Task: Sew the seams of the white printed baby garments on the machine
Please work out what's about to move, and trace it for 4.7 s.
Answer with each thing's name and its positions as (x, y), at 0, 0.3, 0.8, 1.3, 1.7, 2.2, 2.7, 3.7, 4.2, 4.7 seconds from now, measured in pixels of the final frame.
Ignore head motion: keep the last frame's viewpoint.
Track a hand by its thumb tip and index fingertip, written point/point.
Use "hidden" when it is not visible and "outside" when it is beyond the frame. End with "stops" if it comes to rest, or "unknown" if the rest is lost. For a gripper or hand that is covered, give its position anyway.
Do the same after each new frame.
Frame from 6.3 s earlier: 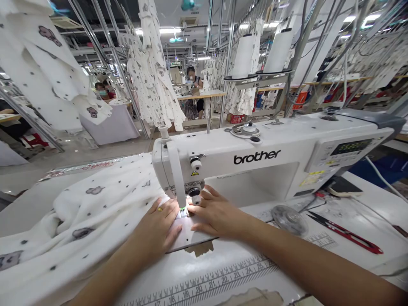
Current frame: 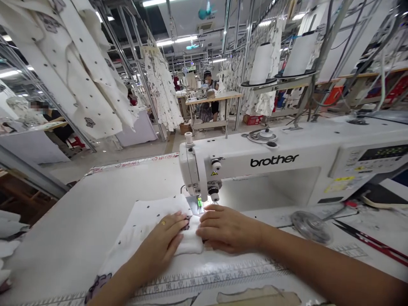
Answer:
small curved white bear-print fabric panel: (143, 228) (152, 219) (154, 217) (161, 207) (161, 206) (159, 202) (159, 200) (154, 204) (156, 201) (156, 197)
left hand: (179, 236)/(190, 222) (188, 228)/(202, 217) (188, 233)/(202, 216) (189, 222)/(202, 212) (190, 221)/(203, 210) (188, 217)/(202, 212) (187, 212)/(203, 209) (194, 211)/(199, 212) (192, 220)/(205, 219) (189, 206)/(201, 206)
right hand: (205, 247)/(198, 237) (210, 241)/(205, 228) (209, 245)/(202, 226) (209, 235)/(208, 217) (209, 234)/(208, 217) (211, 226)/(205, 210) (210, 228)/(204, 215) (205, 209)/(208, 213) (210, 224)/(208, 224) (206, 230)/(205, 213)

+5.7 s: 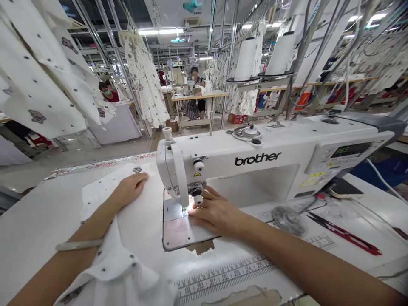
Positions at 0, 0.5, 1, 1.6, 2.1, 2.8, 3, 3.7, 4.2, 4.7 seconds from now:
small curved white bear-print fabric panel: (115, 238) (98, 239) (109, 252) (117, 252) (116, 231) (119, 227) (119, 226) (122, 222) stops
left hand: (144, 181)/(149, 181) (149, 305)/(149, 282) (178, 226)/(175, 229) (175, 243)/(191, 222) (174, 231)/(190, 214) (173, 226)/(188, 211) (172, 223)/(187, 209) (170, 217)/(182, 210) (166, 222)/(184, 214) (167, 221)/(188, 217)
right hand: (193, 220)/(191, 217) (192, 230)/(192, 226) (190, 237)/(187, 221) (193, 247)/(194, 237) (188, 231)/(192, 222) (192, 236)/(188, 222) (193, 237)/(190, 226) (192, 230)/(188, 217) (192, 228)/(192, 218) (192, 224)/(194, 215)

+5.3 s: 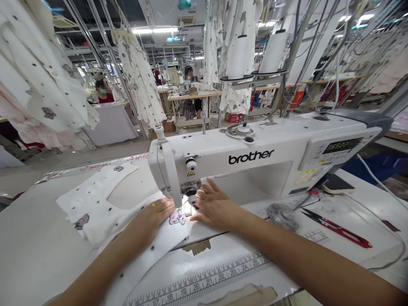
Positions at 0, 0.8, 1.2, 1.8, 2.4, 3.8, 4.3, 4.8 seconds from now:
small curved white bear-print fabric panel: (115, 223) (140, 244) (153, 255) (162, 269) (171, 265) (170, 246) stops
right hand: (190, 221)/(190, 205) (183, 239)/(178, 221) (180, 273)/(168, 250) (183, 252)/(179, 239) (184, 240)/(177, 230) unknown

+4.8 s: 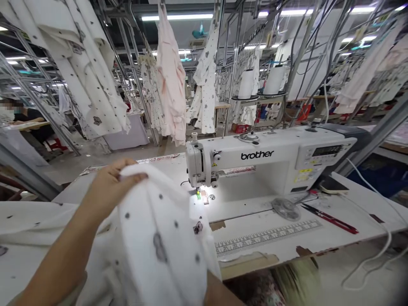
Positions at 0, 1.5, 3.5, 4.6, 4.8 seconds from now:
large white bear-print baby garment body: (140, 247) (177, 190) (177, 189) (190, 189) (187, 187)
left hand: (147, 173)/(141, 174) (196, 195)/(190, 199) (195, 195)/(192, 198) (192, 224)/(203, 217) (194, 224)/(206, 217)
right hand: outside/(159, 268) (207, 217)/(204, 213) (207, 209)/(204, 203) (213, 242)/(211, 240) (214, 241)/(213, 242)

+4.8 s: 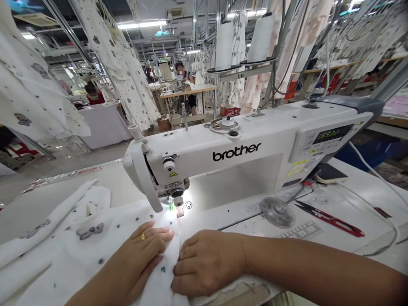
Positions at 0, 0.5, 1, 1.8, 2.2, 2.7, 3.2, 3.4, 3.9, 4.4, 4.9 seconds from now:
large white bear-print baby garment body: (83, 251) (76, 246) (83, 250) (77, 251) (80, 249) (79, 246) (85, 244) (84, 246) (88, 243) stops
left hand: (156, 256)/(173, 242) (158, 226)/(169, 220) (152, 260)/(165, 245) (152, 231)/(164, 223) (161, 238)/(172, 238) (154, 230)/(160, 225) (158, 222)/(158, 222) (150, 230)/(163, 221) (153, 238)/(170, 230) (160, 227)/(167, 230) (163, 237)/(177, 231)
right hand: (180, 285)/(180, 281) (178, 248)/(179, 248) (178, 266)/(177, 268) (176, 246)/(164, 240) (181, 241)/(181, 242) (178, 237)/(182, 238) (180, 235)/(179, 235) (181, 237)/(182, 237) (183, 239)/(187, 240) (184, 239)/(176, 236) (184, 249)/(192, 248)

